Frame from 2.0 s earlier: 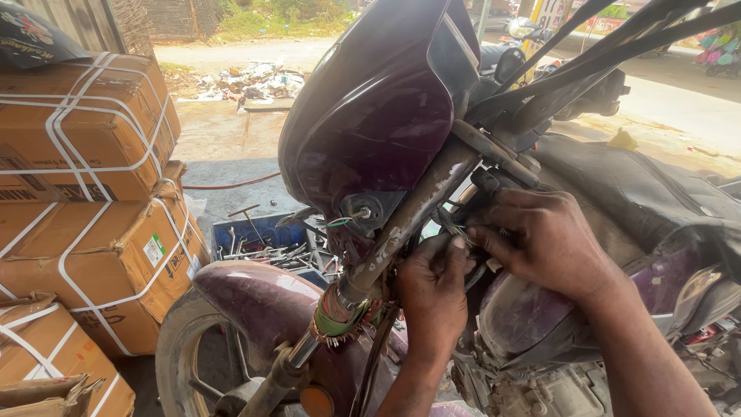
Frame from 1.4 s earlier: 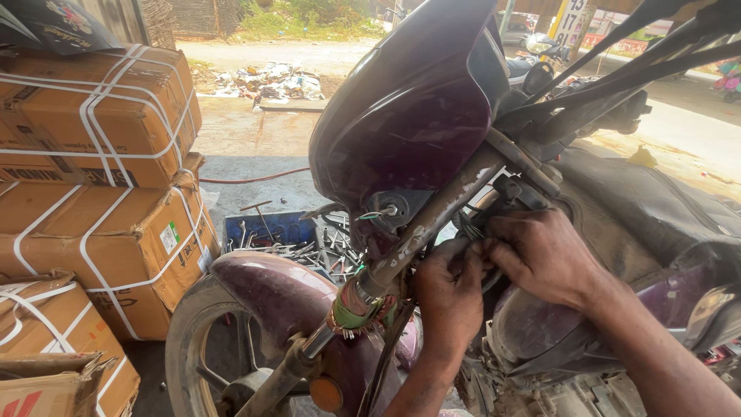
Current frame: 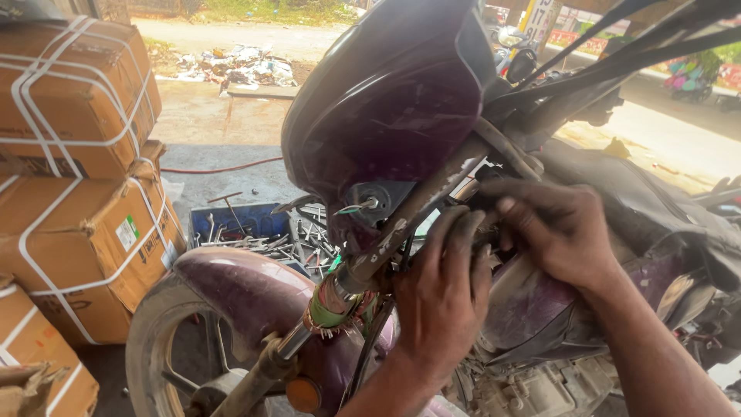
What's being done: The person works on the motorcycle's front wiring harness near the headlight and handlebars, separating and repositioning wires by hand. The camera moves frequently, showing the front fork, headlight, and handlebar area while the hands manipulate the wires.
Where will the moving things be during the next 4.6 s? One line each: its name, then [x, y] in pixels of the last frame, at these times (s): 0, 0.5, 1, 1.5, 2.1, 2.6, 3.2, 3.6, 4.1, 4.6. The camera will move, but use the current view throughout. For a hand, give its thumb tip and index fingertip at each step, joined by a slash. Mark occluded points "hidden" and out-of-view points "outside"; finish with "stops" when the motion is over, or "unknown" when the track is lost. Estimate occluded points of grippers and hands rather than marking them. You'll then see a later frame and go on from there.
multicolored wiring harness bundle: [477, 220] [490, 206] [478, 211] [483, 214] [479, 214] [484, 211] [486, 203] [487, 205] [488, 206] [493, 211]
left hand: [488, 246]/[473, 213] [472, 226]/[473, 212] [471, 232]/[457, 227] [469, 235]/[467, 226] [466, 234]/[465, 225] [466, 226]/[468, 219] [466, 211]/[474, 191] [459, 208]/[468, 193] [466, 207]/[463, 202] [473, 200]/[477, 199]
right hand: [505, 206]/[491, 189] [546, 151]/[529, 137] [545, 148]/[538, 133] [545, 155]/[540, 135] [542, 154]/[537, 132] [527, 163]/[528, 144] [505, 192]/[502, 182] [509, 194]/[503, 181] [513, 199]/[504, 182] [514, 195]/[511, 188]

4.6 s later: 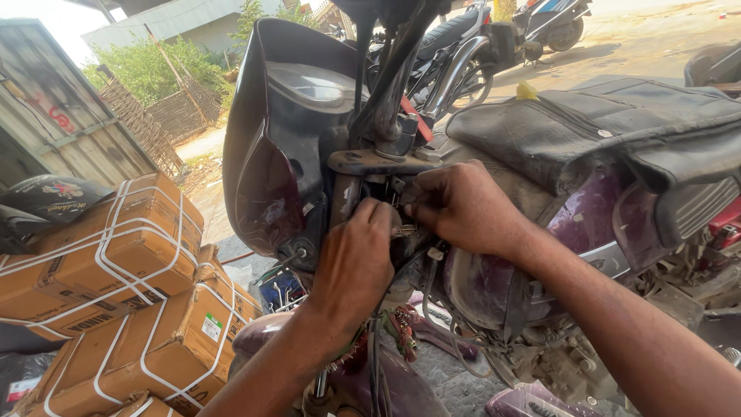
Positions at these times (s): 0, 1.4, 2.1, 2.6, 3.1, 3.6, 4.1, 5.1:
multicolored wiring harness bundle: [404, 231] [408, 232] [407, 239] [408, 240] [403, 240] [400, 240] [405, 232] [390, 212]
left hand: [383, 230]/[389, 226] [410, 250]/[398, 251] [409, 263]/[397, 263] [412, 266]/[398, 269] [411, 264]/[399, 264] [408, 266]/[393, 270] [400, 258]/[404, 258] [392, 223]/[394, 209]
right hand: [414, 212]/[412, 206] [418, 216]/[413, 210] [422, 221]/[419, 217] [422, 221]/[418, 216] [420, 219]/[414, 215] [419, 220]/[414, 215] [426, 226]/[415, 220] [413, 220]/[408, 205]

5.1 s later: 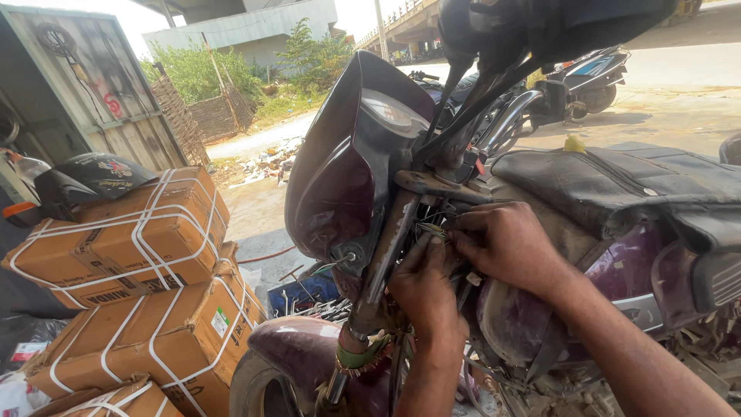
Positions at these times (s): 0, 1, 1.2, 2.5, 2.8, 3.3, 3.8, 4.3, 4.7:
multicolored wiring harness bundle: [435, 231] [429, 231] [426, 230] [425, 229] [425, 230] [425, 234] [427, 243] [424, 242] [426, 236]
left hand: [435, 241]/[437, 229] [435, 244]/[443, 239] [439, 245]/[441, 239] [431, 239]/[434, 237] [430, 242]/[439, 240] [436, 249]/[440, 252] [436, 257]/[442, 263] [432, 258]/[437, 260] [436, 252]/[439, 268]
right hand: [458, 240]/[453, 227] [445, 237]/[455, 226] [443, 230]/[451, 221] [443, 231]/[449, 224] [441, 230]/[448, 223] [440, 231]/[449, 226] [438, 239]/[449, 227] [440, 250]/[449, 238] [446, 244]/[453, 237]

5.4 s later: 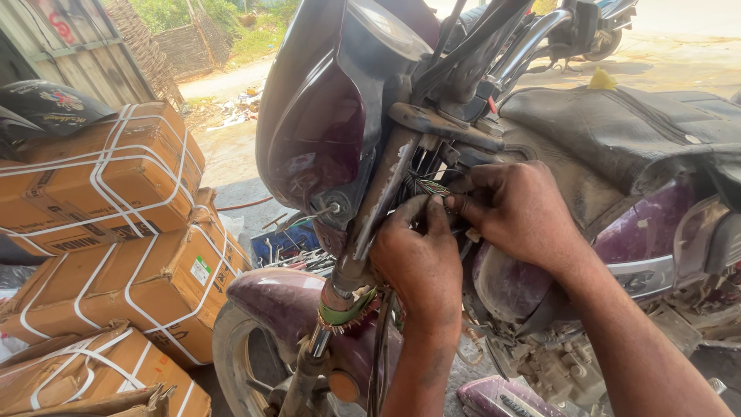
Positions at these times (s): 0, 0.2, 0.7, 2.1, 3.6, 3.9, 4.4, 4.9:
multicolored wiring harness bundle: [432, 188] [434, 189] [429, 199] [433, 204] [434, 206] [435, 203] [442, 198] [440, 209]
left hand: [436, 201]/[435, 199] [433, 202]/[441, 208] [439, 216]/[442, 221] [430, 220]/[427, 230] [438, 217]/[435, 217] [450, 224]/[461, 224] [429, 194]/[445, 204] [424, 200]/[440, 216]
right hand: [454, 201]/[467, 201] [455, 204]/[466, 200] [452, 206]/[457, 197] [453, 213]/[453, 205] [464, 214]/[453, 204] [472, 207]/[460, 200] [466, 203]/[449, 195] [470, 220]/[457, 220]

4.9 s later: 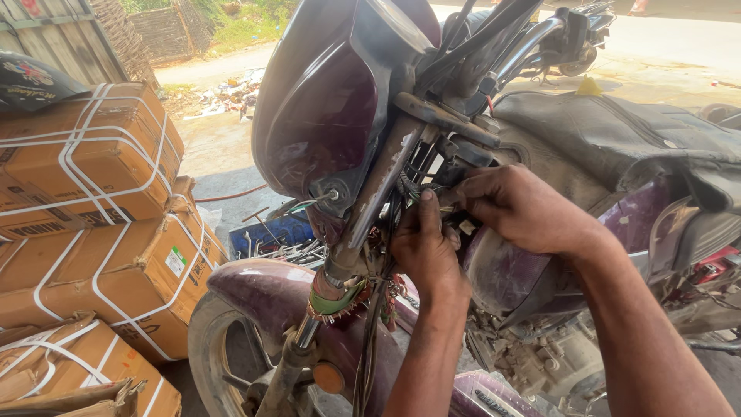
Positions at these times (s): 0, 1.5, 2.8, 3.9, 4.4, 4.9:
multicolored wiring harness bundle: [442, 200] [434, 199] [441, 195] [432, 196] [435, 190] [427, 204]
left hand: [428, 191]/[442, 207] [435, 208]/[457, 210] [438, 209]/[457, 230] [434, 208]/[458, 213] [442, 196]/[461, 202] [443, 200]/[439, 193]
right hand: [471, 212]/[458, 212] [460, 202]/[459, 186] [469, 174]/[473, 169] [451, 186]/[455, 180] [457, 188]/[463, 190] [438, 204]/[458, 197]

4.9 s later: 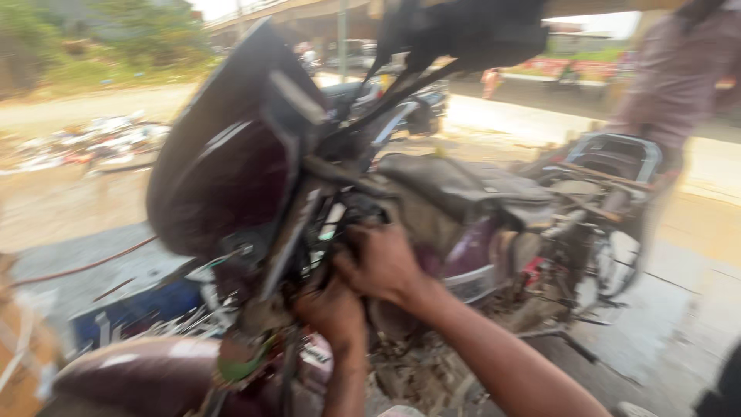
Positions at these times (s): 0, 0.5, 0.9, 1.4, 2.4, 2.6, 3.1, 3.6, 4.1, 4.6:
multicolored wiring harness bundle: [328, 255] [319, 253] [348, 249] [350, 255] stops
left hand: [343, 251]/[338, 244] [329, 257]/[331, 258] [344, 256]/[360, 264] [351, 262]/[365, 264] [350, 266]/[368, 275] stops
right hand: [338, 254]/[355, 246] [339, 258]/[350, 259] [361, 254]/[368, 254] [368, 238]/[367, 226] [369, 253]/[367, 245] [368, 253]/[369, 248] [361, 243]/[364, 231] [369, 267]/[365, 253] [365, 271]/[362, 256] [369, 280]/[352, 252]

